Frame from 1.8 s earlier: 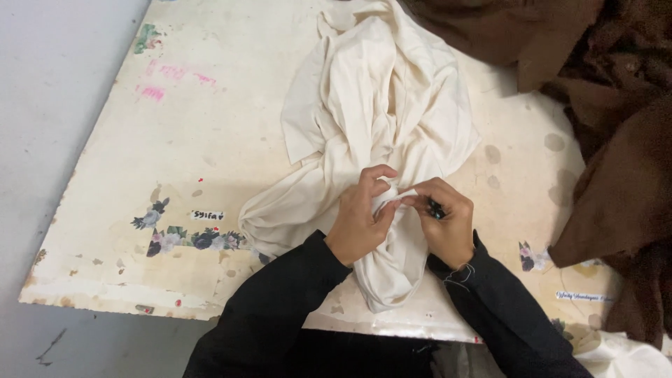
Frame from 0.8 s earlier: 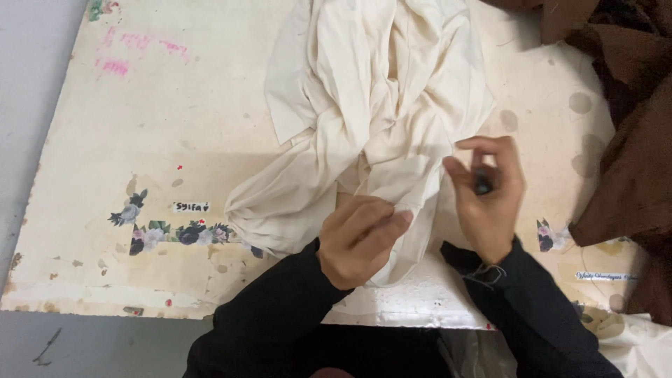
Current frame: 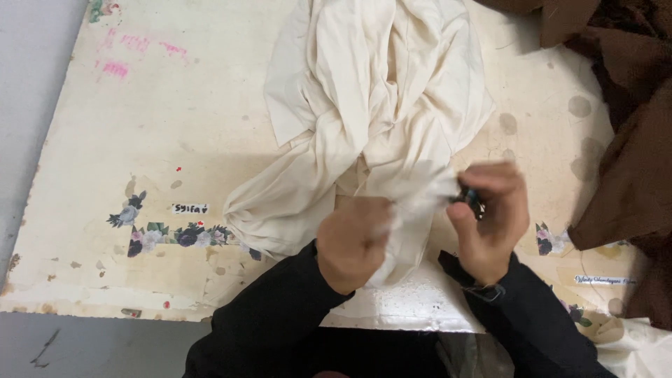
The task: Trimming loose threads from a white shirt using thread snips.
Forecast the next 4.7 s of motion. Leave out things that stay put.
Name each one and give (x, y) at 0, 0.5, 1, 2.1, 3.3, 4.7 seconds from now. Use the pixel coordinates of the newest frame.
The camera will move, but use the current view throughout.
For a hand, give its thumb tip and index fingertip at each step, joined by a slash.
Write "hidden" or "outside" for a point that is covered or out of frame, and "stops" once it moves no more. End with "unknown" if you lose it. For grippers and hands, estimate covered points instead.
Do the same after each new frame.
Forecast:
white shirt: (373, 121) (371, 122) (370, 123) (375, 113) (388, 89) (387, 115)
black thread snips: (468, 195) (523, 173) (505, 218) (475, 196) (464, 166) (459, 204)
left hand: (388, 208)/(382, 205) (364, 181)/(353, 182) (389, 219)/(386, 221) (300, 135)/(325, 120) (345, 163)/(342, 145) (390, 210)/(386, 196)
right hand: (445, 208)/(463, 171) (502, 159)/(482, 188) (456, 228)/(457, 226) (456, 182)/(432, 157) (416, 148)/(437, 141) (441, 200)/(448, 176)

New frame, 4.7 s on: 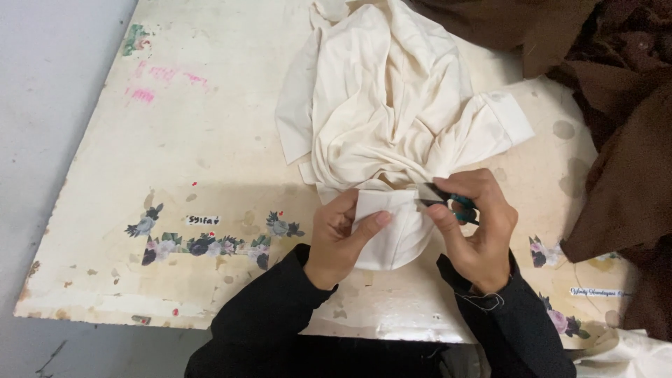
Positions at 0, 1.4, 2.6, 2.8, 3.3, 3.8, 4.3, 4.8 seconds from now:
black thread snips: (452, 205) (453, 221) (474, 243) (430, 212) (452, 222) (476, 228) (443, 218) (458, 225)
left hand: (390, 211)/(387, 200) (392, 243)/(398, 234) (364, 220)/(354, 178) (370, 225)/(360, 185) (378, 238)/(370, 195) (384, 239)/(363, 191) (374, 237)/(370, 196) (395, 235)/(402, 224)
right hand: (435, 200)/(441, 181) (417, 204)/(422, 202) (440, 247)/(444, 233) (412, 218)/(426, 198) (421, 224)/(439, 204) (469, 249)/(456, 233) (424, 218)/(432, 213) (431, 222)/(425, 213)

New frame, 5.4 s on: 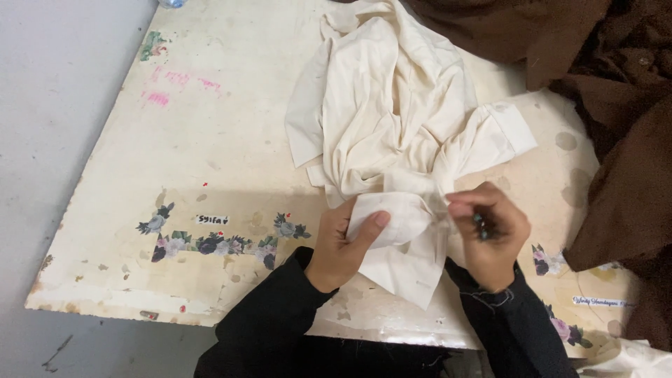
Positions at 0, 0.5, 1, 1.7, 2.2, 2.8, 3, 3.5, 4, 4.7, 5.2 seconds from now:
black thread snips: (481, 224) (466, 222) (471, 216) (471, 241) (448, 237) (432, 239) (437, 239) (452, 235) (448, 225) (441, 243) (512, 193)
left hand: (388, 213)/(389, 219) (311, 170)/(327, 164) (398, 220)/(411, 197) (418, 251)/(415, 237) (408, 235)/(411, 233) (407, 236)/(415, 240) (407, 235)/(417, 236) (383, 222)/(381, 201) (405, 236)/(403, 229) (392, 214)/(380, 218) (389, 202)/(371, 218)
right hand: (451, 199)/(453, 193) (425, 222)/(429, 235) (432, 212)/(425, 228) (438, 229)/(430, 249) (414, 231)/(411, 234) (420, 241)/(416, 226) (430, 237)/(425, 226) (414, 231)/(411, 232) (443, 228)/(428, 207) (404, 245)/(413, 218) (505, 176)/(476, 186)

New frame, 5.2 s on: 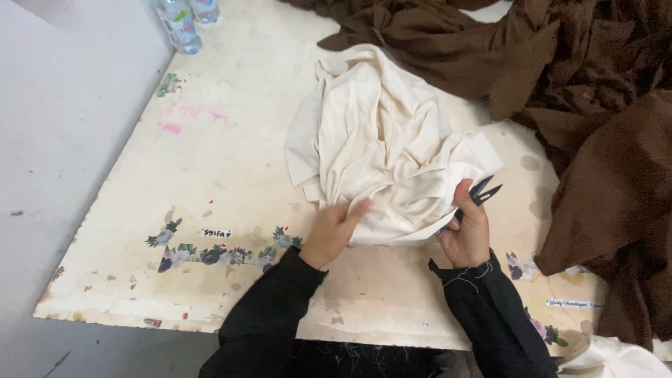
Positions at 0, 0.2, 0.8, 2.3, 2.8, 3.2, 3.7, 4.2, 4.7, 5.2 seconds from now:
white shirt: (383, 149) (382, 158) (378, 164) (379, 147) (377, 148) (376, 150) (379, 145) (378, 145) (372, 154) (368, 157)
black thread snips: (476, 196) (479, 199) (460, 194) (409, 223) (410, 223) (406, 229) (405, 223) (425, 213) (436, 206) (475, 168)
left hand: (374, 207)/(360, 223) (376, 217)/(369, 206) (347, 212)/(342, 210) (375, 217)/(368, 218) (377, 219)/(384, 211) (371, 221)/(369, 219) (379, 235)/(379, 221) (347, 204)/(338, 191) (366, 222)/(365, 208) (347, 220)/(326, 226)
right hand: (469, 182)/(447, 192) (460, 179)/(450, 179) (425, 192)/(436, 185) (384, 216)/(377, 210) (377, 225)/(378, 219) (374, 229)/(373, 219) (385, 221)/(389, 209) (388, 211)/(392, 212) (399, 216)/(400, 212) (458, 172)/(465, 153)

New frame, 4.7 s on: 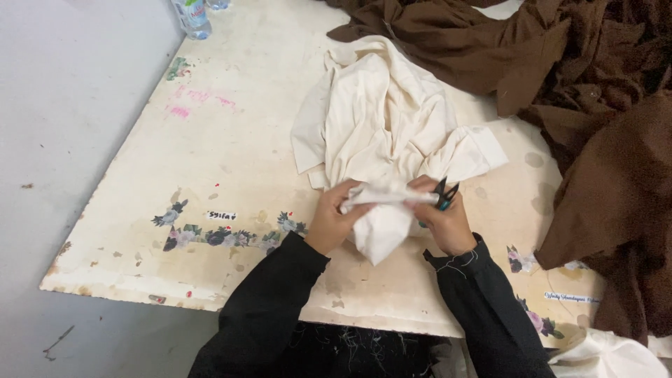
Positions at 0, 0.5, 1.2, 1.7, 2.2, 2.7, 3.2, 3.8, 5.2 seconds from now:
white shirt: (383, 142) (379, 145) (381, 139) (363, 134) (319, 157) (338, 142) (325, 111) (320, 119) (320, 116)
black thread snips: (444, 195) (482, 161) (489, 174) (532, 168) outside (426, 168) (420, 182) (405, 202) (395, 214)
left hand: (375, 208)/(374, 194) (356, 204)/(336, 210) (246, 160)/(208, 169) (300, 176)/(286, 156) (142, 158)/(154, 157) (334, 151)/(328, 150) (253, 152)/(209, 150) (399, 218)/(393, 209) (366, 188)/(369, 193)
right hand: (407, 203)/(408, 200) (466, 165)/(474, 147) (483, 180)/(478, 163) (518, 162)/(514, 162) outside/(658, 191) (412, 172)/(419, 160) (410, 183)/(413, 163) (388, 193)/(389, 174) (373, 211)/(379, 171)

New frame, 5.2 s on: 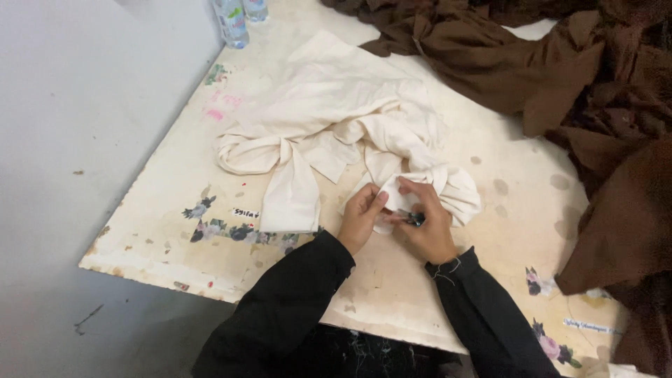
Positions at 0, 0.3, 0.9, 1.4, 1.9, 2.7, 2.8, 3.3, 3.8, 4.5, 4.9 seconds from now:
white shirt: (346, 121) (344, 123) (345, 123) (346, 124) (348, 124) (340, 119) (346, 128) (350, 123) (352, 121) (376, 148) (381, 149)
black thread snips: (414, 218) (411, 217) (414, 219) (424, 214) (430, 214) (448, 195) (473, 199) (422, 210) (456, 195) (394, 229) (451, 206)
left hand: (386, 192)/(388, 198) (382, 187)/(383, 196) (386, 189)/(386, 199) (384, 207)/(379, 187) (387, 201)/(384, 188) (370, 189)/(353, 161) (344, 198)/(315, 163) (304, 202)/(311, 197) (298, 210)/(277, 189) (339, 196)/(328, 169) (282, 165)/(278, 157)
right hand: (392, 215)/(400, 176) (391, 213)/(391, 191) (392, 211)/(390, 196) (406, 201)/(402, 196) (403, 202)/(402, 193) (429, 183)/(428, 189) (459, 174)/(455, 180) (405, 199)/(406, 183) (439, 193)/(444, 183) (381, 235)/(379, 209) (436, 208)/(436, 203)

